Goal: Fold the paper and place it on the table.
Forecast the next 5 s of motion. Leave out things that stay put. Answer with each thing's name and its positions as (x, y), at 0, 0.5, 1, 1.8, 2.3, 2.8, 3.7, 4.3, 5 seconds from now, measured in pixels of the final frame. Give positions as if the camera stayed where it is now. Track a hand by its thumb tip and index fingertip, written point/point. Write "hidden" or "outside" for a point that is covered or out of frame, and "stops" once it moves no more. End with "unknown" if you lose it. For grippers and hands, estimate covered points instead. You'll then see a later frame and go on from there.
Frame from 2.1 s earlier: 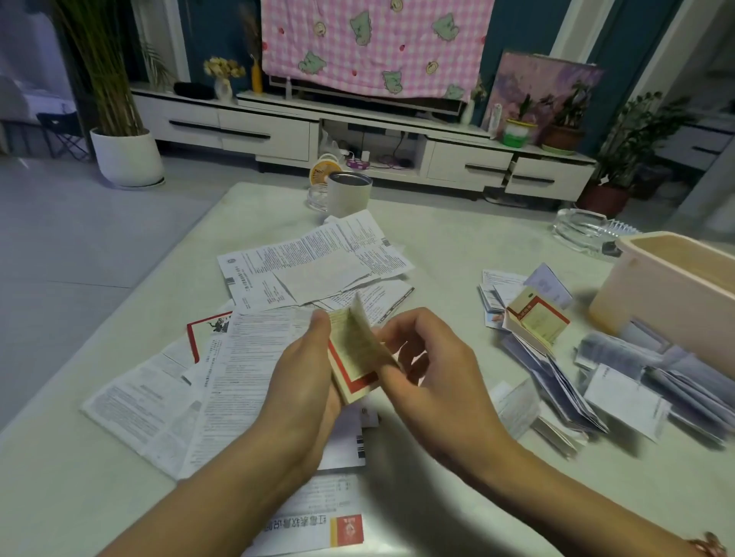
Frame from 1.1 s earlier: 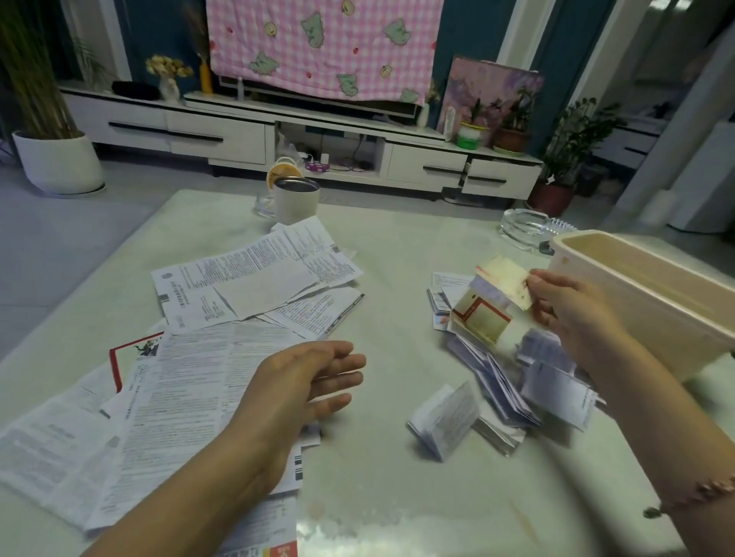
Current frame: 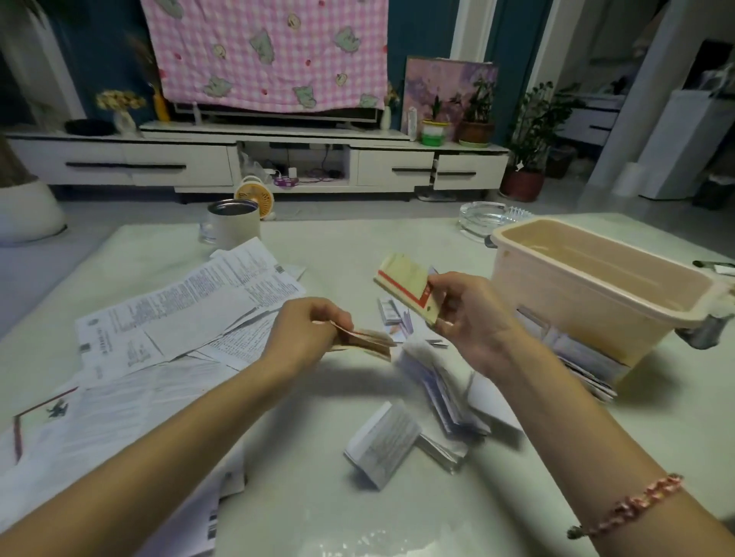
yellow leaflet with red border: (408, 286) (300, 367) (265, 385) (258, 409) (268, 426) (250, 415) (404, 335) (404, 351) (404, 351)
folded yellow leaflet with red border: (362, 341) (291, 404) (242, 425) hidden hidden hidden hidden hidden hidden
left hand: (328, 331)/(354, 326) (264, 362)/(288, 349) (247, 380)/(261, 372) (251, 368)/(255, 372) (265, 379)/(246, 404) (241, 374)/(236, 395) (214, 378)/(233, 384) (190, 378)/(211, 384) outside/(185, 414)
right hand: (425, 282)/(421, 283) (311, 338)/(310, 343) (285, 347)/(281, 355) (272, 378)/(262, 388) (276, 394)/(269, 405) (273, 400)/(289, 400) (428, 336)/(432, 339) (429, 305)/(434, 304) outside/(167, 450)

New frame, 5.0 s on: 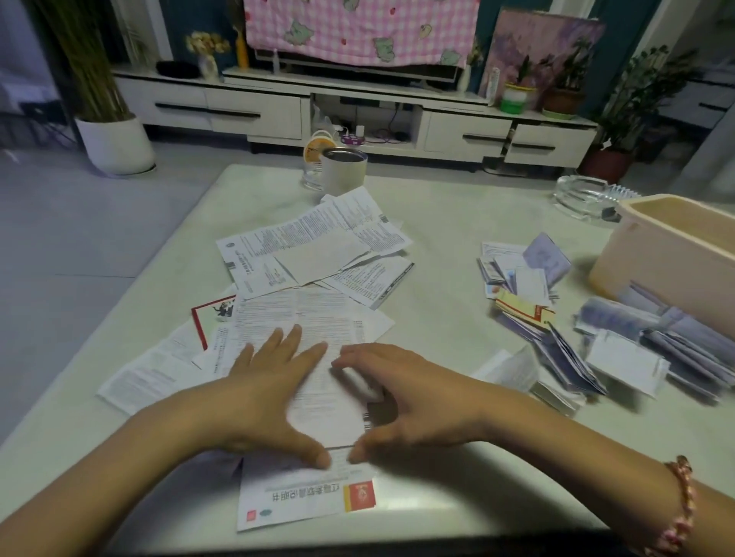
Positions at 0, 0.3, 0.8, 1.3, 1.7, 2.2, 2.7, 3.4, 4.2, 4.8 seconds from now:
large white leaflet with dense print: (316, 362) (316, 362) (295, 346) (309, 326) (295, 288) (346, 348) (356, 349) (363, 384) (411, 307) (518, 252)
left hand: (341, 475)/(331, 330) (338, 441)/(336, 338) (329, 371)/(323, 363) (219, 224)/(263, 249) (327, 298)/(330, 303) (348, 329)/(351, 317) (309, 306)/(331, 315) (352, 319)/(349, 330) (407, 311)/(425, 324) (392, 317)/(402, 336)
right hand: (343, 445)/(325, 355) (347, 425)/(329, 339) (366, 375)/(336, 347) (369, 325)/(368, 344) (356, 320)/(343, 328) (372, 321)/(363, 317) (394, 338)/(391, 332) (357, 344)/(373, 350) (417, 290)/(410, 280) (537, 248)/(535, 256)

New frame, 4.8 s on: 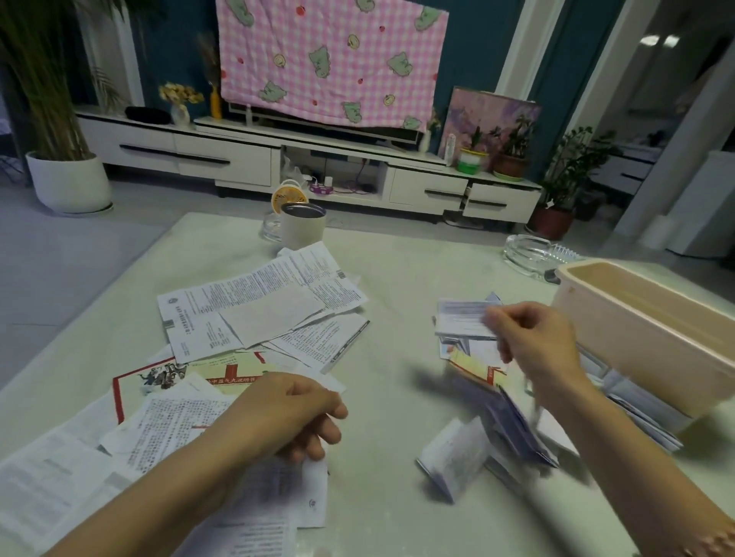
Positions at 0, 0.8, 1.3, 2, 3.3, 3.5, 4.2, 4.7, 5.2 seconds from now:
large white leaflet with dense print: (465, 319) (461, 355) (462, 350) (454, 367) stops
white leaflet with red and yellow logo: (250, 511) (250, 511) (250, 511) (250, 511) (299, 408) (303, 388) (309, 469) (287, 426) (320, 401)
left hand: (338, 388)/(348, 410) (328, 401)/(343, 413) (264, 363)/(285, 366) (244, 376)/(256, 352) (295, 386)/(302, 374) (270, 375)/(291, 373) (298, 390)/(305, 402) (274, 356)/(284, 345) (331, 392)/(342, 389)
right hand: (485, 312)/(484, 319) (459, 360)/(453, 354) (445, 360)/(452, 338) (243, 488)/(250, 376) (325, 390)/(308, 384) (337, 391)/(313, 374) (313, 399)/(313, 410) (332, 384)/(324, 379) (341, 356)/(339, 352)

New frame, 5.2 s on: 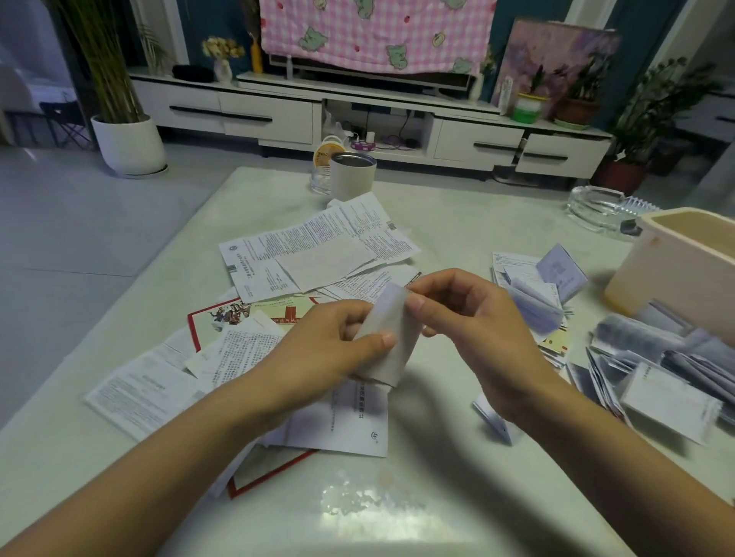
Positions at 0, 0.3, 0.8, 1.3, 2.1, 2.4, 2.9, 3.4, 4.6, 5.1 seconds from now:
white leaflet with red and yellow logo: (388, 335) (397, 354) (538, 288) (510, 317) (542, 299) stops
white leaflet with black text: (316, 411) (316, 411) (316, 411) (316, 411) (316, 411) (283, 389) (361, 273) (338, 349) (370, 350) (384, 365)
left hand: (394, 333)/(404, 330) (391, 345)/(396, 358) (395, 334)/(407, 346) (385, 330)/(400, 344) (263, 328)/(272, 320) (261, 358)/(269, 336) (215, 244)/(234, 256) (323, 343)/(293, 275) (353, 343)/(351, 346) (362, 350)/(366, 361)
right hand: (404, 298)/(402, 293) (401, 318)/(404, 316) (563, 289)/(563, 280) (525, 324)/(522, 325) (324, 428)/(320, 357) (306, 443)/(311, 380) (411, 299)/(397, 295) (370, 335)/(379, 275) (386, 337)/(368, 330) (398, 367)/(383, 337)

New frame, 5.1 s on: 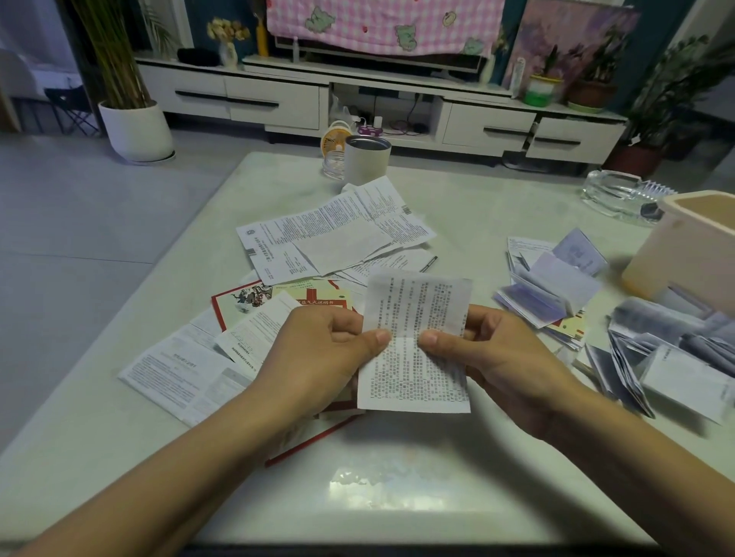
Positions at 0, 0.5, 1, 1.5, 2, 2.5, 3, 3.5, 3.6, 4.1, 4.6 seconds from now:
white leaflet with black text: (413, 341) (423, 336) (400, 444) (354, 382) (383, 404) (413, 340) (415, 351) (552, 226) (612, 233) (541, 301) (534, 314)
left hand: (388, 329)/(392, 339) (392, 329)/(386, 348) (422, 347)/(405, 360) (369, 286)/(372, 297) (388, 287)/(397, 315) (362, 319)/(388, 313) (399, 313)/(406, 323) (381, 291)/(388, 297) (386, 298)/(395, 305) (396, 308)/(406, 312) (525, 262)/(531, 238)
right hand: (426, 344)/(408, 316) (442, 308)/(449, 324) (396, 374)/(412, 387) (401, 375)/(426, 399) (390, 365)/(406, 385) (442, 327)/(433, 317) (443, 309)/(425, 308) (581, 236)/(571, 242) (633, 250)/(628, 249) (561, 293)/(554, 298) (539, 288)/(527, 286)

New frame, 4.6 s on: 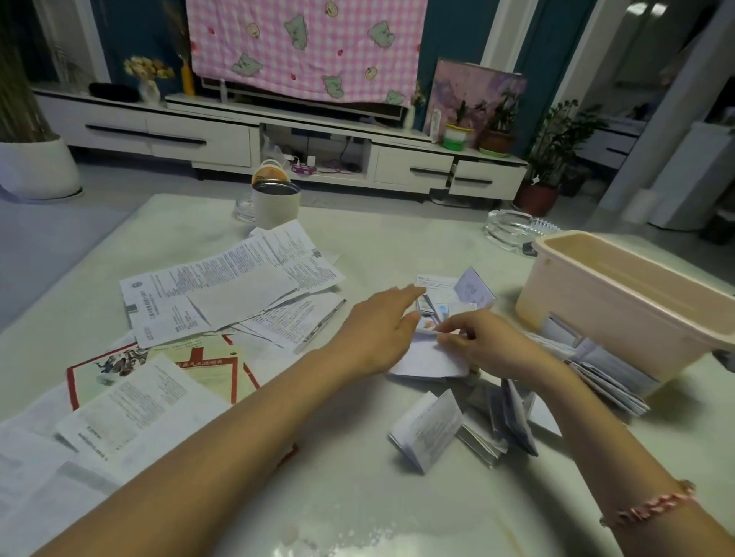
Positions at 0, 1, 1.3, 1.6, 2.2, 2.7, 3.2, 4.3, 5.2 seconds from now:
white leaflet with black text: (430, 356) (426, 334) (426, 334) (426, 334) (426, 334) (426, 334) (426, 334) hidden hidden
small off-white leaflet: (138, 416) (138, 416) (138, 416) (138, 416) (180, 428) (303, 398) (342, 386) (369, 356) (369, 356)
yellow leaflet with red border: (207, 373) (207, 373) (207, 373) (207, 373) (207, 373) (207, 373) (207, 373) (211, 430) (265, 415)
left hand: (418, 306)/(425, 281) (311, 337)/(322, 336) (228, 330)/(246, 323) (162, 372)/(169, 343) (160, 398)/(169, 314) (297, 344)/(307, 356) (314, 351)/(319, 374) (211, 419)/(189, 382) (259, 407)/(261, 404)
right hand: (437, 329)/(429, 326) (448, 318)/(433, 315) (457, 301)/(434, 296) (263, 397)/(249, 377) (216, 420)/(221, 373) (345, 383)/(332, 391) (374, 361)/(356, 357) (402, 338)/(391, 336) (261, 411)/(278, 346)

